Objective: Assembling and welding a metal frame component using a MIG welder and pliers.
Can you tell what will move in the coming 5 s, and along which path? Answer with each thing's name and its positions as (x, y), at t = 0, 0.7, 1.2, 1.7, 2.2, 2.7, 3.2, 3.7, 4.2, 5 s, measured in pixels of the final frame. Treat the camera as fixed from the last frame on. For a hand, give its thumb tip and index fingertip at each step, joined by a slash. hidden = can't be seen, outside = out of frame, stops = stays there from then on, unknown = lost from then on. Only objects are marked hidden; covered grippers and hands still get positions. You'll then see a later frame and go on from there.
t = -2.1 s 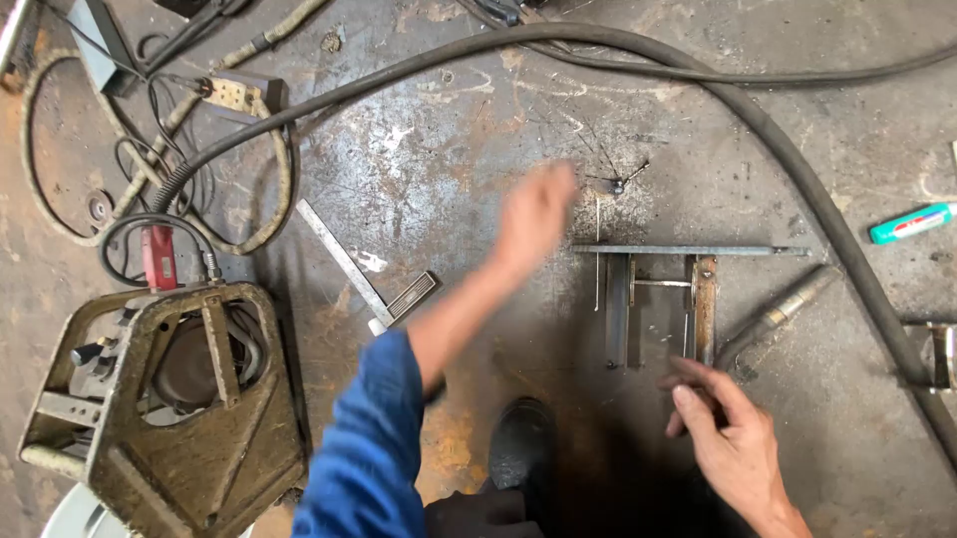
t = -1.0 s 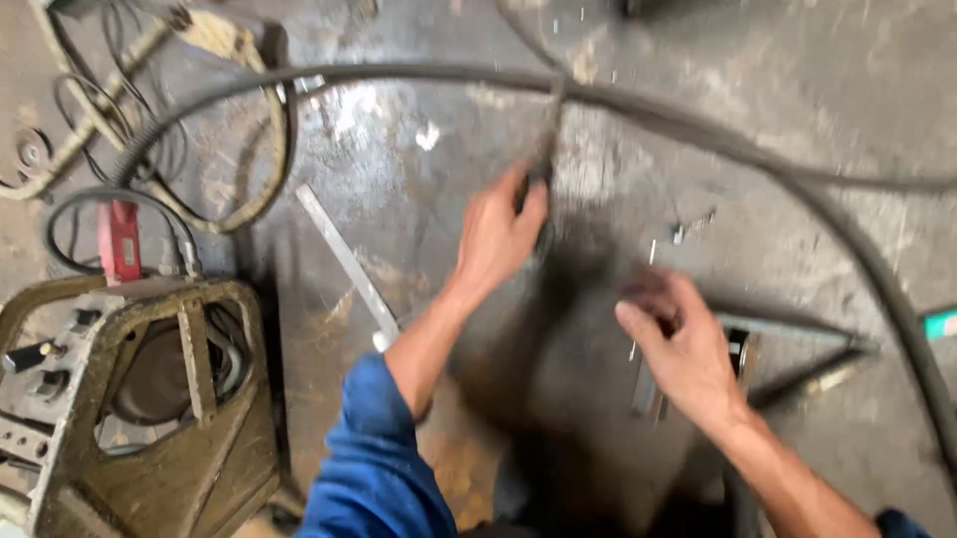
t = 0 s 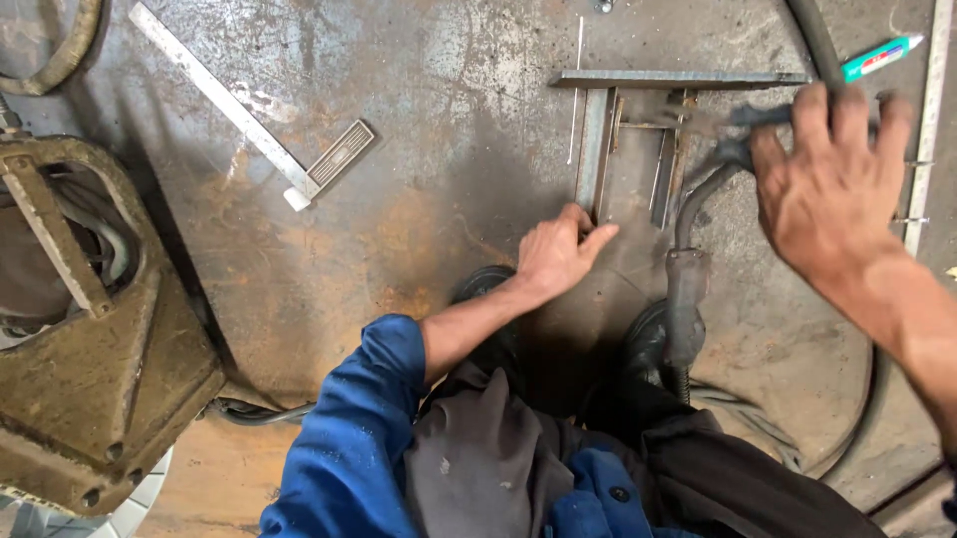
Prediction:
long-nose pliers with dark blue handles: (736, 129) (721, 126) (761, 165) (723, 205) (698, 162) (692, 154) (700, 161) (713, 169) (778, 136) (760, 157)
small H-shaped metal piece (rod with two end plates): (646, 126) (666, 127) (694, 155) (683, 148) (671, 129) (674, 122) (671, 122) stops
left hand: (614, 228)/(584, 226) (609, 251)/(582, 255) (613, 253)/(582, 257) (609, 260)/(573, 265) (606, 261)/(573, 267) (606, 261)/(572, 270) (605, 262)/(568, 272) (600, 259)/(563, 270) (603, 254)/(566, 265) (597, 247)/(563, 260)
right hand: (773, 160)/(764, 131) (768, 155)/(775, 130) (812, 209)/(841, 212) (719, 199)/(697, 238) (709, 148)/(657, 193) (720, 130)/(676, 170) (724, 173)/(680, 206) (710, 181)/(670, 210) (789, 185)/(793, 175) (785, 209)/(785, 187)

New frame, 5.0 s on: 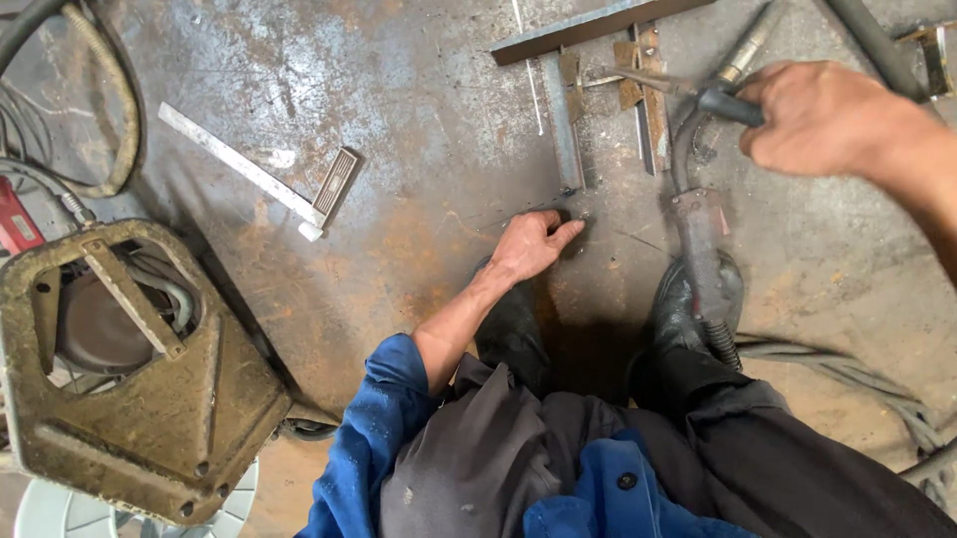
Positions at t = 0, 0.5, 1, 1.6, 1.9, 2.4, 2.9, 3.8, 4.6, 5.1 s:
long-nose pliers with dark blue handles: (706, 97) (677, 64) (663, 74) (658, 75) (652, 73) (646, 81) (656, 82) (664, 79) (647, 79) (650, 32)
small H-shaped metal piece (rod with two end plates): (601, 81) (601, 78) (603, 81) (602, 85) (600, 80) (595, 87) (601, 86) (593, 87) (584, 89) (590, 53)
left hand: (580, 223)/(552, 242) (581, 225)/(551, 248) (581, 227)/(551, 243) (587, 228)/(554, 249) (587, 226)/(555, 246) (606, 178)/(575, 201) (596, 166)/(581, 177) (684, 210)/(668, 145) (701, 210)/(665, 143) (699, 212)/(662, 142)
right hand: (766, 142)/(769, 115) (747, 69)/(728, 50) (715, 96)/(715, 57) (713, 94)/(723, 53) (706, 99)/(715, 47) (696, 113)/(712, 63) (705, 115)/(720, 67) (722, 113)/(745, 57) (705, 120)/(729, 64) (684, 70)/(697, 26)

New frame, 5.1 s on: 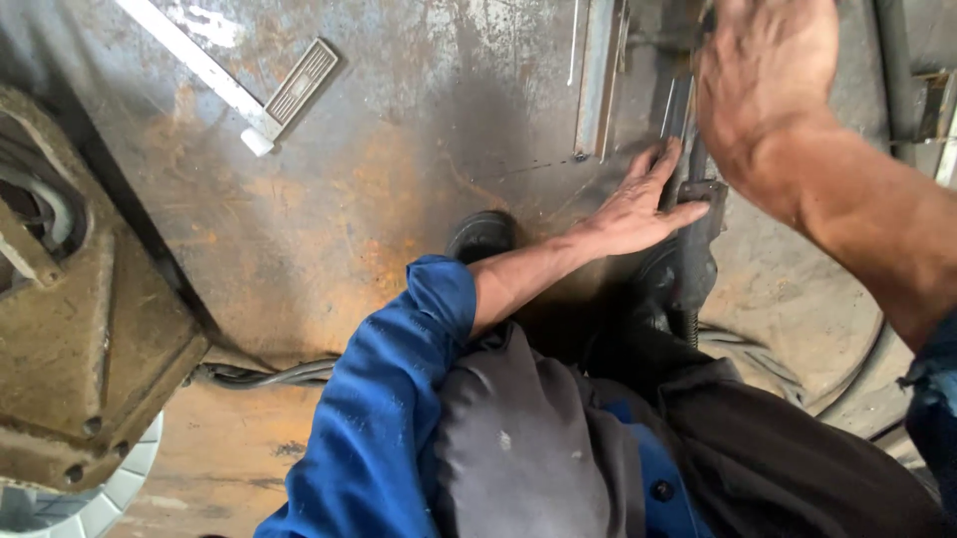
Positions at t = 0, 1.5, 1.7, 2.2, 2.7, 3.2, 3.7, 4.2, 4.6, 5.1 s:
long-nose pliers with dark blue handles: (703, 30) (683, 160) (692, 174) (670, 164) (627, 170) (627, 159) (628, 142) (623, 136) (629, 133) (629, 125)
MIG welding torch: (698, 170) (698, 170) (698, 170) (698, 170) (698, 170) (694, 196) (806, 238) (664, 264) (643, 271) (640, 263)
small H-shaped metal piece (rod with two end plates): (658, 37) (739, 66) (739, 66) (739, 66) (739, 66) (739, 66) (739, 66) (739, 66) (740, 54) (737, 48)
left hand: (701, 217)/(670, 143) (648, 190)/(633, 208) (644, 191)/(628, 213) (649, 178)/(629, 185) (630, 179)/(613, 193) (637, 186)/(605, 187) (627, 165)/(613, 187) (624, 156)/(606, 173) (630, 153)/(614, 173) (632, 143)/(613, 159)
right hand: (730, 76)/(747, 34) (659, 178)/(648, 201) (670, 187)/(657, 206) (657, 171)/(639, 197) (667, 220)/(714, 198) (685, 267)/(764, 212) (813, 291)/(790, 266) (702, 317)/(712, 276) (685, 317)/(694, 273) (683, 316)/(688, 282)

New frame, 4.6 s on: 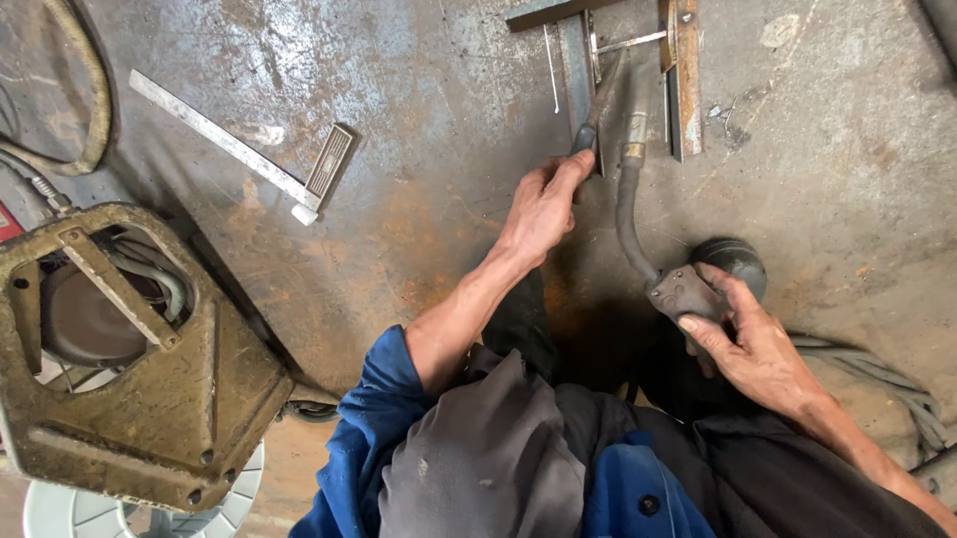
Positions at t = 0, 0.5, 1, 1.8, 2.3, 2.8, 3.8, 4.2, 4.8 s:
long-nose pliers with dark blue handles: (588, 131) (588, 122) (592, 119) (592, 115) (592, 117) (590, 110) (599, 116) (598, 116) (593, 131)
MIG welding torch: (644, 269) (646, 258) (641, 256) (628, 253) (611, 240) (593, 227) (581, 216) (575, 219) (604, 258)
small H-shaped metal piece (rod with two end plates): (630, 42) (632, 36) (630, 36) (634, 32) (637, 30) (634, 25) (648, 29) (649, 30) (644, 45)
left hand: (582, 153)/(588, 172) (583, 142)/(588, 157) (586, 142)/(589, 158) (592, 137)/(582, 141) (590, 139)/(584, 144) (584, 136)/(589, 148) (596, 138)/(586, 146) (592, 143)/(586, 146) (587, 176)/(583, 150)
right hand: (680, 318)/(698, 268) (685, 316)/(698, 278) (674, 309)/(700, 258) (658, 311)/(688, 275) (637, 300)/(668, 263) (615, 285)/(643, 259) (598, 277)/(631, 247) (594, 282)/(619, 259) (581, 309)/(625, 278)

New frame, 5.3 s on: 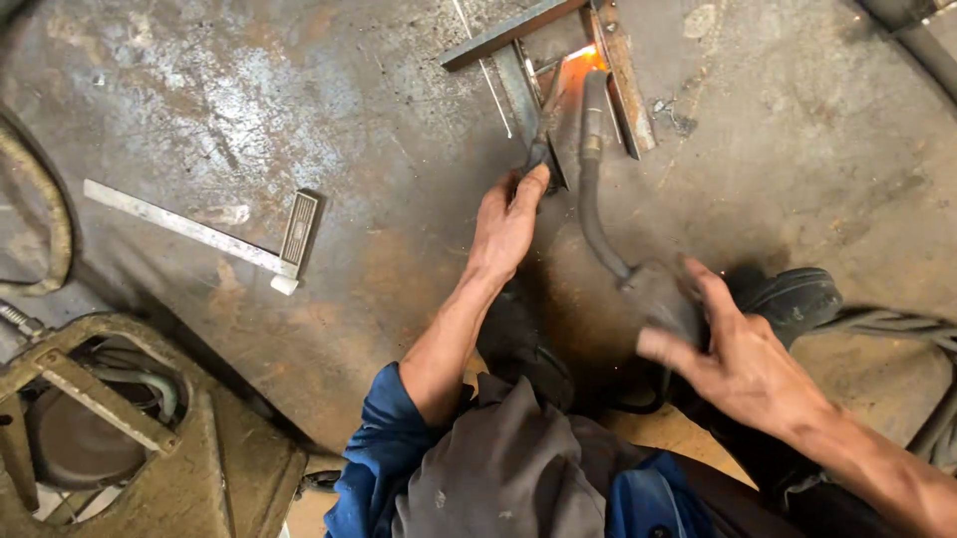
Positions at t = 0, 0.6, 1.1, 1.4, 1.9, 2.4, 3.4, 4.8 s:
long-nose pliers with dark blue handles: (540, 143) (539, 140) (531, 139) (527, 147) (516, 159) (516, 180) (518, 220) (554, 248)
MIG welding torch: (613, 265) (704, 204) (712, 178) (735, 157) (742, 164) (729, 186) (827, 193) hidden
small H-shaped metal piece (rod with two end plates): (564, 60) (558, 59) (548, 66) (564, 62) (564, 62) (564, 62) (564, 62) (599, 180)
left hand: (539, 170)/(537, 168) (541, 165)/(538, 171) (535, 164)/(538, 178) (530, 176)/(535, 184) (512, 187)/(526, 188) (533, 188)/(541, 190) (534, 263)/(523, 242) (548, 301)/(559, 278)
right hand: (641, 340)/(690, 259) (707, 283)/(732, 268) (712, 242)/(721, 242) (731, 213)/(723, 236) (740, 216)/(717, 232) (726, 228)/(702, 239) (805, 266)/(789, 266) unknown

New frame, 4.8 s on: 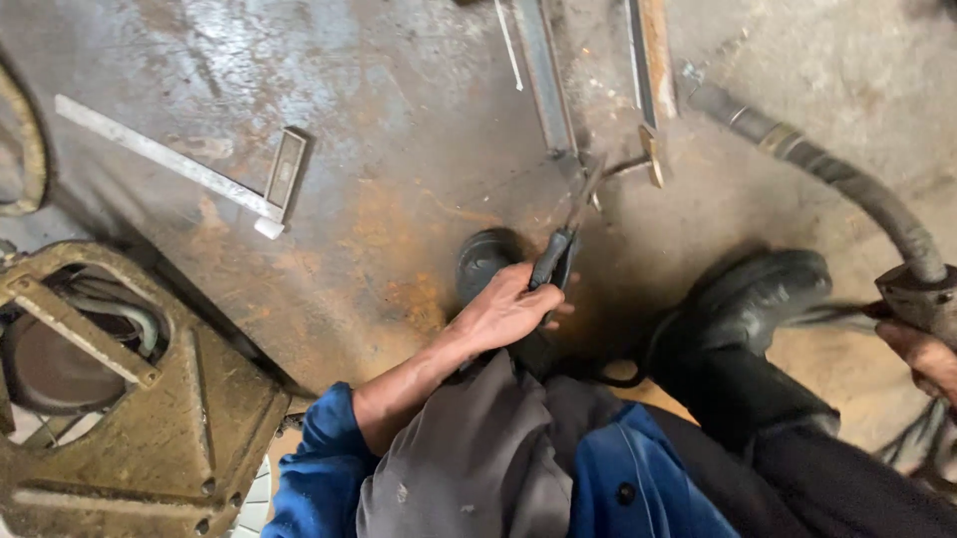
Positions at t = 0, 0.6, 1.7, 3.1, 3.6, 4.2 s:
long-nose pliers with dark blue handles: (565, 236) (582, 235) (589, 243) (471, 218) (395, 154) (392, 144)
MIG welding torch: hidden (847, 275) (813, 277) (836, 279) (772, 196) (638, 99)
small H-shaped metal piece (rod with two end plates): (622, 166) (612, 176) (612, 173) (516, 127) (437, 72) hidden
left hand: (551, 292)/(567, 268) (580, 283)/(581, 285) (585, 295)/(582, 303) (473, 276)/(442, 221) (410, 221)/(358, 155) (403, 178)/(353, 126)

